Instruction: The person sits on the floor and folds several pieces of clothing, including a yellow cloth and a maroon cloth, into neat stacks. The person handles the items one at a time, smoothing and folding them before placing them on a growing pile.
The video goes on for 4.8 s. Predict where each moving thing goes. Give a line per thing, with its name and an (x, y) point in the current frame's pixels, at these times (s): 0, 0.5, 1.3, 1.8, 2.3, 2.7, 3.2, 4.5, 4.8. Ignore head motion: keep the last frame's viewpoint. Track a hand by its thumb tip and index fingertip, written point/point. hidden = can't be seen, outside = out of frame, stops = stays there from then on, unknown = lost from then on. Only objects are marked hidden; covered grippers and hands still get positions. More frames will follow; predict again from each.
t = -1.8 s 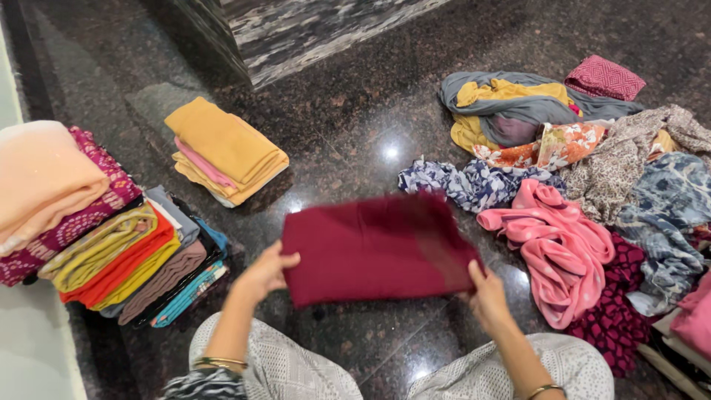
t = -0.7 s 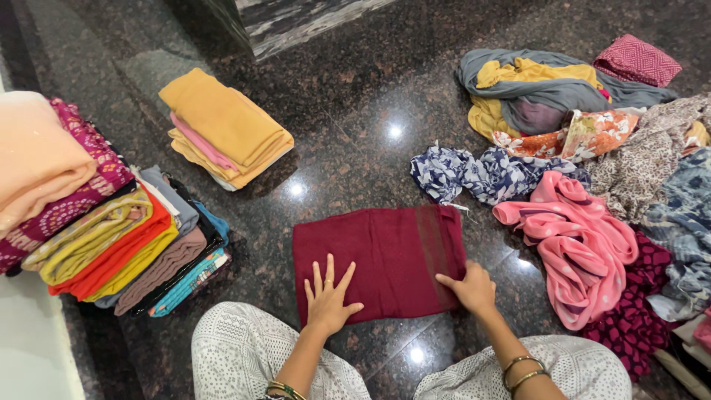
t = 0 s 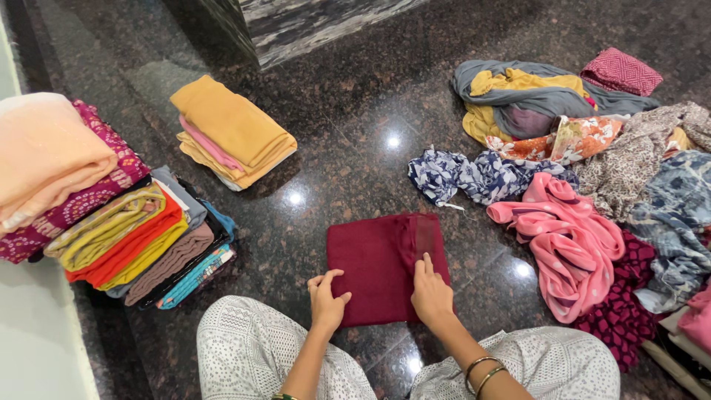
maroon cloth: (386, 269) (412, 269) (416, 274) (407, 264) (396, 261) (365, 235) (383, 268) (399, 267) (373, 266)
left hand: (349, 296)/(340, 273) (343, 302)/(344, 274) (451, 340)/(448, 310) (437, 323)/(422, 308) (424, 303)/(414, 287) (355, 285)/(348, 271) (344, 302)/(330, 289) (350, 294)/(346, 270) (338, 291)/(331, 266)
right hand: (423, 286)/(423, 263) (497, 284)/(516, 273) (469, 287)/(477, 288) (466, 262)/(476, 266) (434, 223)/(426, 221) (383, 193)/(373, 183) (393, 257)/(394, 240) (463, 253)/(470, 243) (373, 288)/(381, 271)

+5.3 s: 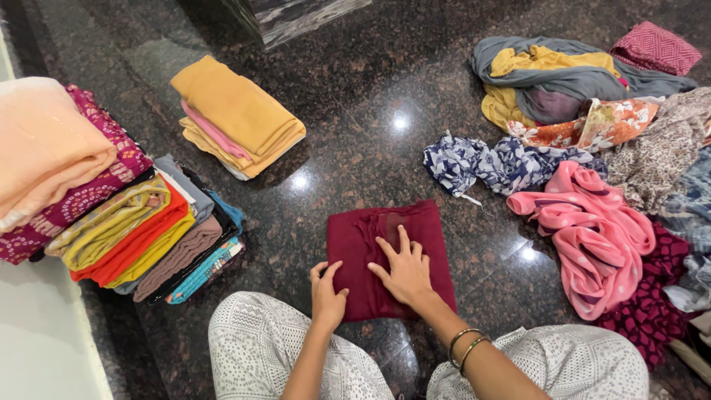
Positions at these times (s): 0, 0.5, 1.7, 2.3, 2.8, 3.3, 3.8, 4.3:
maroon cloth: (388, 260) (389, 259) (390, 253) (397, 254) (399, 257) (415, 252) (430, 250) (420, 237)
left hand: (347, 291)/(340, 263) (343, 291)/(339, 255) (408, 265)/(398, 268) (401, 287)/(393, 270) (352, 277)/(335, 261) (395, 266)/(385, 218) (436, 247)/(435, 232) (391, 225)/(412, 229)
right hand: (370, 267)/(381, 237) (401, 263)/(407, 230) (437, 249)/(447, 251) (396, 251)/(400, 221) (396, 267)/(400, 238) (413, 252)/(415, 229) (452, 267)/(457, 263) (403, 288)/(408, 249)

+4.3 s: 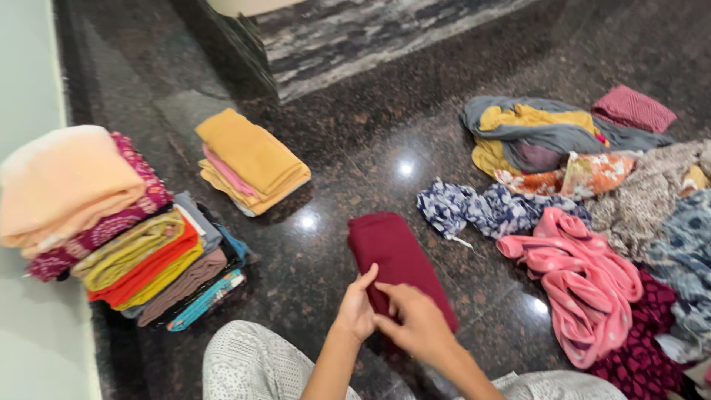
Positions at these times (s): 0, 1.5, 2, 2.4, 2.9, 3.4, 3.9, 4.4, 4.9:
maroon cloth: (400, 270) (258, 147) (249, 153) stops
blue-grey patterned cloth: (683, 258) (683, 258) (683, 258) (683, 258) (683, 258) (700, 255) (582, 293) (398, 285) (429, 302)
left hand: (375, 259)/(394, 264) (236, 203)/(239, 204) (155, 114)/(189, 76) (299, 22)/outside (513, 61)/(517, 21) (554, 295)/(545, 291) (481, 288)/(479, 288) (285, 251)/(287, 240) (310, 275)/(312, 267)
right hand: (385, 318)/(390, 282) (280, 164)/(287, 161) (367, 238)/(360, 233) (524, 303)/(514, 291) (620, 337)/(615, 327) (637, 308)/(634, 300) (538, 345)/(522, 302) (575, 243)/(574, 248) (479, 397)/(475, 378)

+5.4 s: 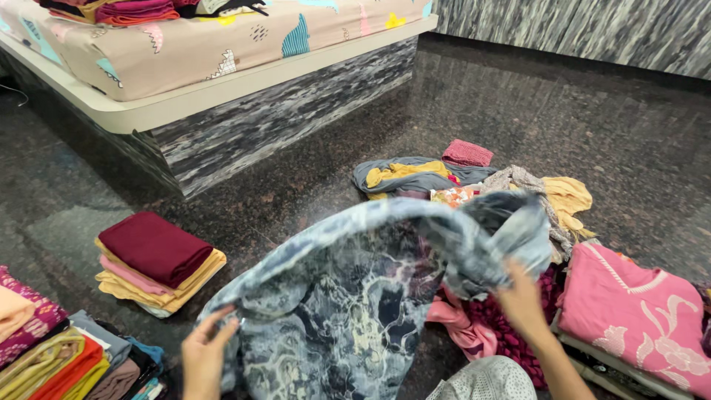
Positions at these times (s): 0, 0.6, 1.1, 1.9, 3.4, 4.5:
blue-grey patterned cloth: (361, 289) (414, 312) (450, 321) stops
sheer mustard-yellow cloth: (400, 173) (400, 173) (400, 173) (475, 159) (287, 336) (311, 333)
left hand: (235, 322)/(225, 307) (398, 244)/(411, 240) (359, 315)/(365, 289) (369, 292)/(368, 274) (198, 303)/(236, 272) (243, 338)/(253, 325)
right hand: (500, 286)/(499, 260) (436, 293)/(433, 296) (390, 218)/(388, 216) (458, 137)/(462, 129) (364, 394)/(342, 375) (362, 292)/(357, 296)

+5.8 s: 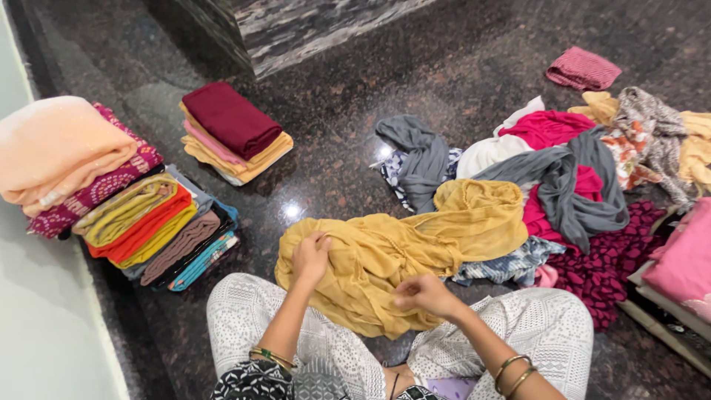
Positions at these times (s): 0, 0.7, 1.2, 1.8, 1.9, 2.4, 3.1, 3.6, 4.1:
sheer mustard-yellow cloth: (389, 261) (378, 259) (377, 210) (409, 182) (383, 203) (377, 203) (403, 255) (420, 258) (420, 270)
left hand: (329, 238)/(324, 232) (397, 264)/(394, 248) (340, 89)/(344, 93) (296, 119)/(274, 88) (355, 124)/(330, 76) (312, 96)/(334, 88) (440, 153)/(442, 155) (435, 189)/(434, 197) (326, 205)/(329, 210)
right hand: (400, 302)/(399, 293) (398, 257)/(399, 258) (486, 158)/(491, 152) (621, 47)/(609, 19) (515, 71)/(499, 65) (495, 140)/(493, 140) (462, 142)/(451, 137) (487, 137)/(472, 155) (627, 159)/(607, 162)

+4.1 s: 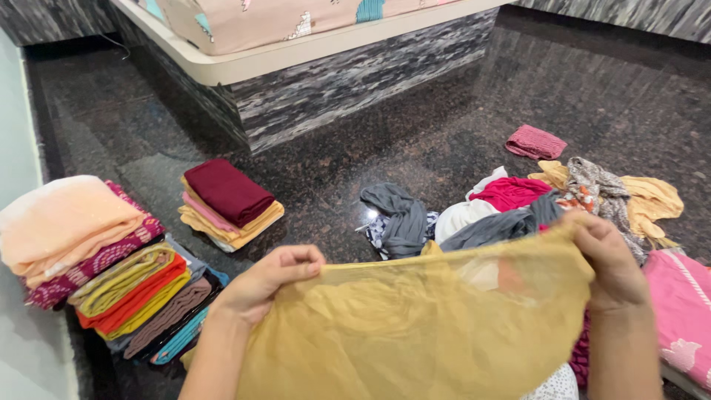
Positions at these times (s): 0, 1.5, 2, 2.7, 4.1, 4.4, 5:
sheer mustard-yellow cloth: (405, 328) (388, 367) (404, 364) (404, 341) (412, 344) (410, 357) (403, 362)
left hand: (320, 269)/(323, 273) (331, 279)/(332, 284) (397, 291)/(385, 299) (278, 257)/(272, 244) (312, 268)/(305, 242) (307, 261)/(310, 262) (407, 295)/(409, 293)
right hand: (570, 225)/(555, 227) (474, 282)/(477, 286) (452, 280)/(444, 290) (508, 263)/(498, 272) (504, 280)/(498, 275) (510, 292)/(495, 298) (406, 316)/(404, 281)

